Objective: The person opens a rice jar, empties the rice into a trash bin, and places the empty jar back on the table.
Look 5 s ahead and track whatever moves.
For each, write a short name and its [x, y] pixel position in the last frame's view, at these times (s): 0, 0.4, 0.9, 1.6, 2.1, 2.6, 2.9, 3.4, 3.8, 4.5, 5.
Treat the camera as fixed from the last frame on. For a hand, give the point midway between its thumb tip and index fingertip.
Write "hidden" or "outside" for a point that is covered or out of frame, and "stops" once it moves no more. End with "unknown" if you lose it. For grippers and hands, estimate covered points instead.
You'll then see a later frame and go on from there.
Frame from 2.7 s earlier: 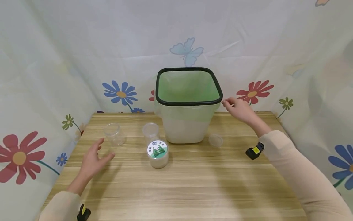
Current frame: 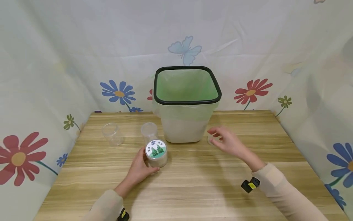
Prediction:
clear plastic rice jar: [157, 158] [157, 158] [157, 157] [158, 156] [164, 156] [169, 155] [173, 154] [176, 154] [177, 153] stops
jar lid with green tree label: [156, 149] [156, 149] [156, 149] [159, 148] [168, 149] [175, 149] [181, 149] [185, 149] [187, 149] stops
left hand: [157, 156] [158, 156] [159, 155] [159, 155] [165, 156] [170, 154] [174, 153] [177, 152] [178, 152] stops
right hand: [211, 136] [210, 137] [209, 139] [206, 140] [203, 142] [197, 143] [194, 143] [190, 143] [188, 145] [187, 148] [187, 149]

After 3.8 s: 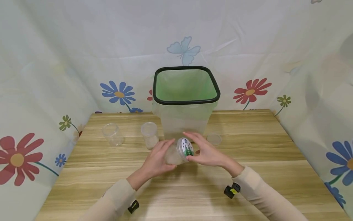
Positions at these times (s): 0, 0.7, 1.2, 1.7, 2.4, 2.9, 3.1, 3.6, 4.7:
clear plastic rice jar: [177, 153] [178, 153] [178, 152] [178, 151] [178, 148] [178, 147] stops
jar lid with green tree label: [187, 149] [189, 149] [189, 149] [189, 149] [188, 146] [188, 145] [188, 143] stops
left hand: [178, 152] [180, 151] [181, 152] [181, 150] [181, 146] stops

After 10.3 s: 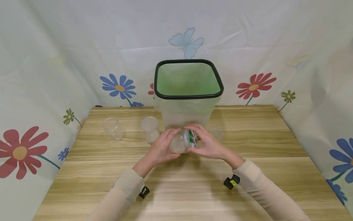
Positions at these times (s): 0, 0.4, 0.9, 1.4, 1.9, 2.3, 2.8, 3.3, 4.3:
clear plastic rice jar: [179, 142] [179, 142] [179, 142] [177, 142] [176, 142] [176, 142] [176, 143] [176, 144] [172, 141]
jar lid with green tree label: [191, 139] [191, 140] [194, 140] [201, 140] [210, 142] [217, 141] [224, 141] [230, 143] [231, 142]
left hand: [183, 141] [182, 142] [181, 141] [177, 141] [175, 142] [175, 142] [176, 143] [176, 144] [172, 142]
right hand: [189, 138] [189, 139] [192, 139] [199, 139] [207, 141] [213, 138] [221, 138] [227, 139] [227, 135]

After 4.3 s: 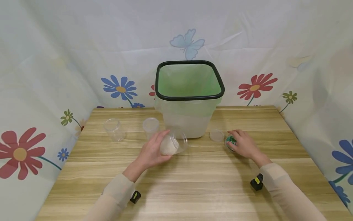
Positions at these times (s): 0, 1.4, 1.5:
clear plastic rice jar: [173, 142] [141, 121] [140, 119]
left hand: [173, 143] [142, 122] [141, 120]
right hand: [229, 136] [229, 108] [229, 105]

